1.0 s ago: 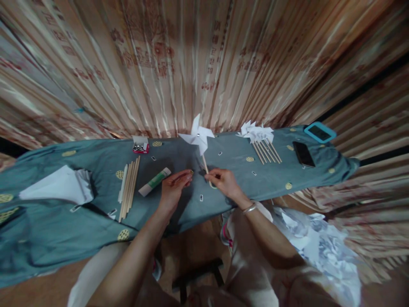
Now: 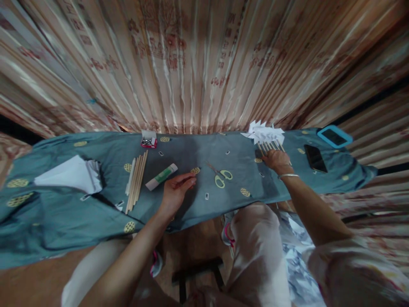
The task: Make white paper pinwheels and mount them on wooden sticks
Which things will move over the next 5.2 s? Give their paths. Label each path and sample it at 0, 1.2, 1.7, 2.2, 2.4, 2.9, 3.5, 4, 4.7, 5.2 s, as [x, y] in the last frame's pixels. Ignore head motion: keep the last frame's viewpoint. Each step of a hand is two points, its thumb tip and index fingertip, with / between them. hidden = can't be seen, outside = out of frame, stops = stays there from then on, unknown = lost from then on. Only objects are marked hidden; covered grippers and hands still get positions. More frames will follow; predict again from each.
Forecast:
white square paper sheet: [68, 173] [68, 173] [68, 173] [68, 175] [68, 175] [68, 174] [67, 175] [165, 176] [197, 186] [194, 189]
left hand: [197, 179]/[196, 175] [118, 218]/[111, 222] [100, 193]/[96, 181] [83, 191]/[88, 188] [80, 190]/[82, 189] [81, 185]/[81, 190] [72, 186]/[70, 186] [167, 189]/[168, 189] [205, 198]/[206, 197] [189, 198]/[188, 185]

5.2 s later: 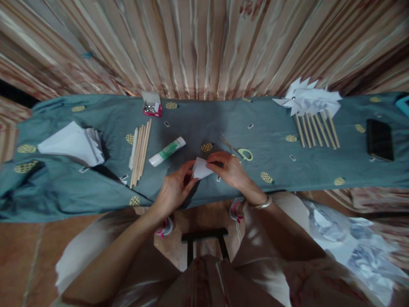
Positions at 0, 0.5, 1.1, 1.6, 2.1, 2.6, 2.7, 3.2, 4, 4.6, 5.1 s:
white square paper sheet: [202, 169] [197, 168] [198, 167] [199, 167] [203, 167] [204, 169] [205, 170] [206, 176] [214, 177] [217, 178] [211, 186]
left hand: [196, 178]/[196, 164] [206, 199]/[212, 181] [203, 198]/[209, 180] [202, 198]/[208, 180] [200, 196]/[208, 180] [197, 196]/[207, 180] [196, 197]/[205, 182] [184, 210]/[193, 192] [201, 185]/[213, 170] [205, 184]/[206, 180] [197, 192]/[199, 189]
right hand: [208, 164]/[206, 167] [208, 163]/[207, 166] [208, 162]/[208, 167] [207, 162]/[207, 165] [206, 169]/[209, 158] [213, 167]/[213, 155] [217, 166]/[217, 154] [225, 163]/[219, 154] [213, 177]/[211, 178] [229, 179]/[213, 173] [217, 180]/[214, 182]

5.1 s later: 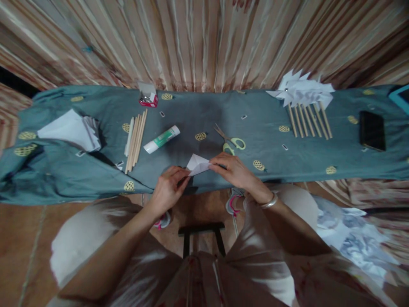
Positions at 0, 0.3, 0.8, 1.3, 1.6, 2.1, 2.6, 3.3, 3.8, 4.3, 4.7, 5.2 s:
white square paper sheet: [198, 165] [198, 164] [199, 163] [198, 163] [198, 163] [199, 163] [199, 163] [198, 165] [197, 165] [196, 155] [204, 144] [200, 133]
left hand: [188, 177]/[192, 176] [188, 174]/[190, 162] [201, 192]/[206, 174] [202, 193]/[205, 174] [202, 194]/[205, 174] [202, 194]/[205, 172] [202, 194]/[205, 173] [188, 198]/[192, 178] [182, 202]/[184, 184] [178, 163]/[169, 145] [197, 143]/[199, 154] [198, 136]/[194, 143]
right hand: [209, 167]/[207, 169] [209, 165]/[206, 163] [208, 165]/[207, 161] [208, 165]/[206, 161] [207, 164]/[206, 162] [205, 168]/[205, 159] [204, 167]/[203, 158] [214, 164]/[209, 156] [214, 163]/[208, 158] [214, 160]/[213, 161] [221, 148]/[219, 149] [233, 145]/[232, 140]

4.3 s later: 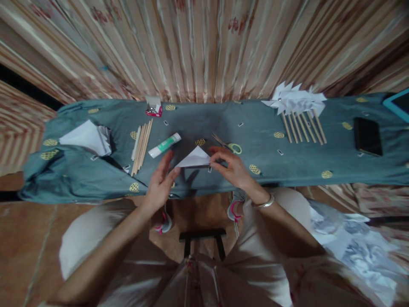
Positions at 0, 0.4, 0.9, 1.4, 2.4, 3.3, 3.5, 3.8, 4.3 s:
white square paper sheet: [195, 159] [202, 149] [198, 139] [193, 134] [176, 120] [186, 126] stops
green-handled scissors: [229, 148] [229, 148] [227, 148] [225, 146] [213, 152] [208, 155] stops
left hand: [178, 166]/[172, 150] [195, 148]/[198, 158] [196, 142]/[194, 148] [189, 133]/[188, 140] [172, 121]/[173, 126] [183, 125]/[183, 131] stops
right hand: [211, 163]/[210, 165] [218, 152]/[216, 153] [230, 151]/[230, 145] [228, 152]/[227, 144] [212, 152]/[206, 151] [206, 161]/[200, 158] stops

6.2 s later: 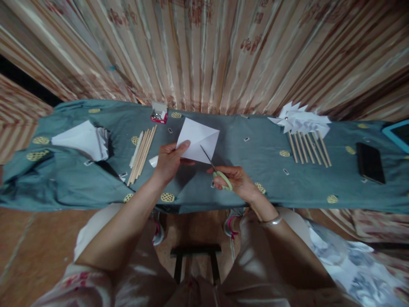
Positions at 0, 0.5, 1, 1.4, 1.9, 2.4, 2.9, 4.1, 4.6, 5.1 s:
white square paper sheet: [197, 141] [197, 141] [189, 134] [211, 166] [212, 147] [203, 147] [182, 131] [190, 137] stops
green-handled scissors: [216, 171] [216, 172] [232, 169] [236, 157] [233, 154] [223, 159] [207, 178] [208, 174] stops
left hand: [193, 140]/[192, 148] [193, 141]/[193, 148] [186, 135]/[185, 142] [206, 164]/[199, 169] [217, 162]/[216, 158] [208, 156]/[204, 154] [192, 138]/[186, 137] [198, 146]/[194, 147] [197, 147]/[194, 145] [200, 148]/[196, 147]
right hand: [212, 181]/[207, 175] [212, 180]/[208, 175] [229, 173]/[222, 170] [223, 169]/[227, 156] [219, 156]/[226, 150] [208, 161]/[215, 155] [200, 185]/[198, 180] stops

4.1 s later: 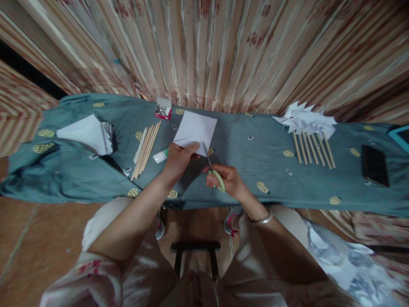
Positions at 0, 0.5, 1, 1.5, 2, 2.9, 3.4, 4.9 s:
white square paper sheet: [196, 133] [196, 132] [198, 135] [199, 134] [200, 136] [200, 136] [200, 136] [213, 145]
green-handled scissors: [213, 171] [212, 171] [213, 170] [212, 170] [213, 169] [213, 169] [213, 168] [243, 148]
left hand: [203, 143]/[199, 144] [202, 144]/[199, 141] [205, 145]/[201, 144] [204, 145]/[200, 143] [205, 147]/[201, 146] [205, 147]/[201, 146] [205, 147]/[201, 146] [208, 154]/[208, 153]
right hand: [204, 180]/[204, 176] [203, 182]/[203, 174] [204, 181]/[204, 174] [204, 179]/[203, 174] [204, 180]/[205, 174] [204, 177]/[204, 174] [203, 178]/[204, 173] [233, 149]/[232, 149]

